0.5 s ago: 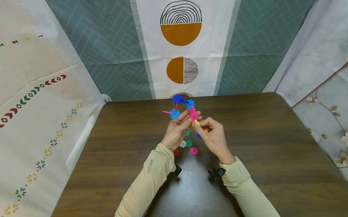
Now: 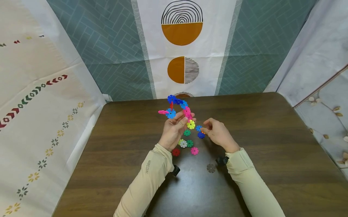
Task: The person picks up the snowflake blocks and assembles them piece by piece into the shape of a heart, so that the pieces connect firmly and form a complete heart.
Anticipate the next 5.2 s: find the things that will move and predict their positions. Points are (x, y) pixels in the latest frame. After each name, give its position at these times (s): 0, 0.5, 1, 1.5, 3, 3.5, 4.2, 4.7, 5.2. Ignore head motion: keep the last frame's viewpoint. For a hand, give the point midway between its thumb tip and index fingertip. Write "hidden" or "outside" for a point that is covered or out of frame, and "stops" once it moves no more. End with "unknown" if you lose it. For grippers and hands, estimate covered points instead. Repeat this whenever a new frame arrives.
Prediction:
multicolored snowflake block chain: (182, 104) (179, 105) (175, 106) (175, 106) (187, 99) (183, 98) (181, 98) (177, 98) (176, 98)
orange snowflake block: (205, 131) (206, 132) (198, 128) (194, 129) (198, 123) (193, 122) (191, 121) (190, 119) (189, 119)
dark blue snowflake block: (201, 135) (201, 135) (201, 135) (201, 135) (201, 135) (201, 135) (203, 135) (194, 128) (193, 126)
left hand: (188, 114) (187, 115) (184, 113) (183, 113) (193, 120) (188, 119) (186, 117) stops
right hand: (200, 126) (203, 132) (197, 128) (193, 128) (197, 125) (199, 127) (200, 136) (193, 133) (191, 131)

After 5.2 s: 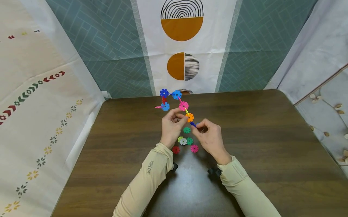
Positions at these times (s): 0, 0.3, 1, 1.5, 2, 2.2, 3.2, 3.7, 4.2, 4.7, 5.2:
multicolored snowflake block chain: (176, 95) (176, 96) (175, 96) (177, 96) (178, 97) (177, 98) (169, 107) (163, 111) (161, 112) (157, 112) (158, 113)
orange snowflake block: (189, 117) (190, 117) (190, 118) (190, 118) (191, 120) (192, 121) (186, 126) (181, 132) (177, 134) (174, 135) (175, 136)
dark blue snowflake block: (194, 125) (194, 125) (194, 124) (194, 124) (193, 125) (194, 125) (192, 131) (187, 136) (182, 141) (179, 142) (178, 143)
left hand: (185, 114) (185, 113) (184, 114) (185, 114) (186, 115) (186, 117) (171, 103) (173, 103) (170, 104) (167, 106) (167, 107)
right hand: (191, 129) (191, 129) (191, 128) (192, 128) (191, 125) (190, 126) (189, 133) (183, 137) (180, 140) (184, 140) (192, 147)

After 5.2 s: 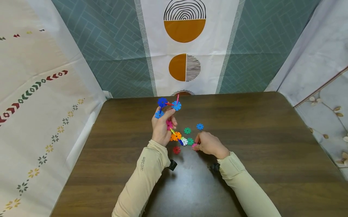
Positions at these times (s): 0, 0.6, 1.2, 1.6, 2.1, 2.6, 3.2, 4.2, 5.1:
multicolored snowflake block chain: (160, 113) (164, 113) (171, 114) stops
dark blue snowflake block: (181, 142) (180, 145) (182, 148) (182, 148) (181, 147) (180, 147) (180, 147) (180, 148) (183, 149)
pink snowflake block: (195, 146) (198, 114) (198, 101) (197, 103) (196, 104) (195, 104) (195, 105) (191, 103) (191, 103)
light blue snowflake block: (200, 127) (200, 127) (200, 127) (200, 127) (200, 127) (200, 127) (200, 127) (200, 127) (201, 110)
left hand: (169, 107) (175, 109) (182, 113) (182, 112) (181, 111) (181, 112) (181, 111) (176, 109) (177, 109)
right hand: (193, 147) (198, 113) (196, 99) (195, 101) (194, 102) (193, 102) (194, 102) (199, 126) (200, 111)

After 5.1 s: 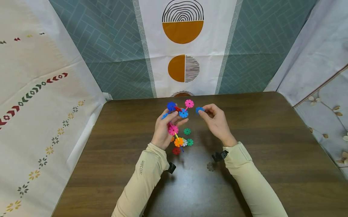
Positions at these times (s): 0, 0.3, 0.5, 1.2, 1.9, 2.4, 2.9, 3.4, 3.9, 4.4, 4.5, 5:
multicolored snowflake block chain: (169, 112) (170, 114) (171, 115) (172, 119) (174, 127) (176, 128) (177, 128) (177, 128) (174, 127) stops
orange snowflake block: (179, 142) (180, 142) (182, 143) (187, 149) (191, 157) (193, 159) (191, 158) (193, 156) (191, 155) stops
dark blue snowflake block: (182, 149) (183, 149) (185, 150) (192, 155) (194, 163) (197, 165) (196, 164) (197, 162) (195, 160) stops
pink snowflake block: (189, 104) (190, 104) (190, 104) (191, 106) (189, 111) (191, 112) (192, 113) (192, 112) (188, 109) (185, 108) stops
light blue snowflake block: (200, 110) (199, 108) (199, 108) (199, 107) (197, 111) (199, 112) (199, 112) (199, 112) (195, 110) (192, 108) stops
dark brown snowflake block: (211, 166) (211, 166) (211, 166) (211, 166) (211, 166) (211, 166) (211, 166) (211, 166) (211, 166) (211, 165) (210, 163) (209, 159)
left hand: (176, 110) (175, 110) (175, 111) (180, 110) (184, 112) (187, 115) (187, 114) (187, 113) (183, 111) (180, 110) stops
right hand: (199, 112) (198, 109) (198, 109) (197, 107) (195, 111) (197, 113) (197, 114) (197, 113) (206, 146) (209, 161) (208, 160) (206, 158)

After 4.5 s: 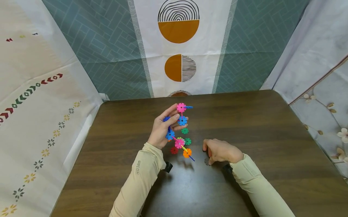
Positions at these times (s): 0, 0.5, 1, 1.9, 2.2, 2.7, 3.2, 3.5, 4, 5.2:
multicolored snowflake block chain: (169, 126) (169, 126) (170, 128) (170, 129) (170, 130) (172, 131) (169, 123) (169, 108) (170, 97) (150, 122)
orange snowflake block: (187, 153) (187, 153) (188, 155) (188, 155) (189, 154) (190, 156) (184, 147) (174, 138) (167, 131) (164, 155)
dark blue snowflake block: (192, 159) (192, 159) (192, 160) (193, 159) (194, 159) (195, 161) (187, 151) (176, 144) (168, 137) (168, 160)
pink snowflake block: (181, 107) (181, 108) (183, 109) (183, 111) (183, 112) (183, 113) (186, 108) (191, 101) (193, 97) (169, 112)
light blue snowflake block: (189, 107) (188, 108) (191, 109) (190, 112) (191, 112) (192, 114) (193, 111) (197, 106) (197, 103) (176, 116)
dark brown snowflake block: (208, 162) (207, 158) (204, 115) (197, 112) (197, 112) (198, 114) (199, 113) (201, 110) (200, 109) (182, 119)
left hand: (176, 110) (176, 109) (178, 110) (179, 112) (179, 112) (180, 112) (173, 107) (166, 107) (177, 117) (178, 115)
right hand: (206, 159) (204, 157) (200, 116) (195, 110) (194, 111) (194, 113) (196, 111) (199, 108) (198, 108) (184, 119)

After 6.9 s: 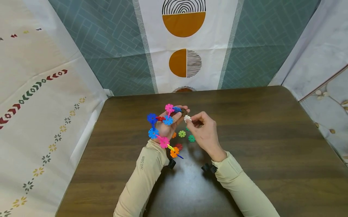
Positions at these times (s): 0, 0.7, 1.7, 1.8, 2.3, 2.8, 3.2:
green snowflake block: (191, 138) (191, 138) (191, 138) (191, 138) (191, 137) (192, 137) (189, 128)
right hand: (186, 121) (188, 119) (190, 127) (189, 132) (190, 138) (191, 138) (188, 127)

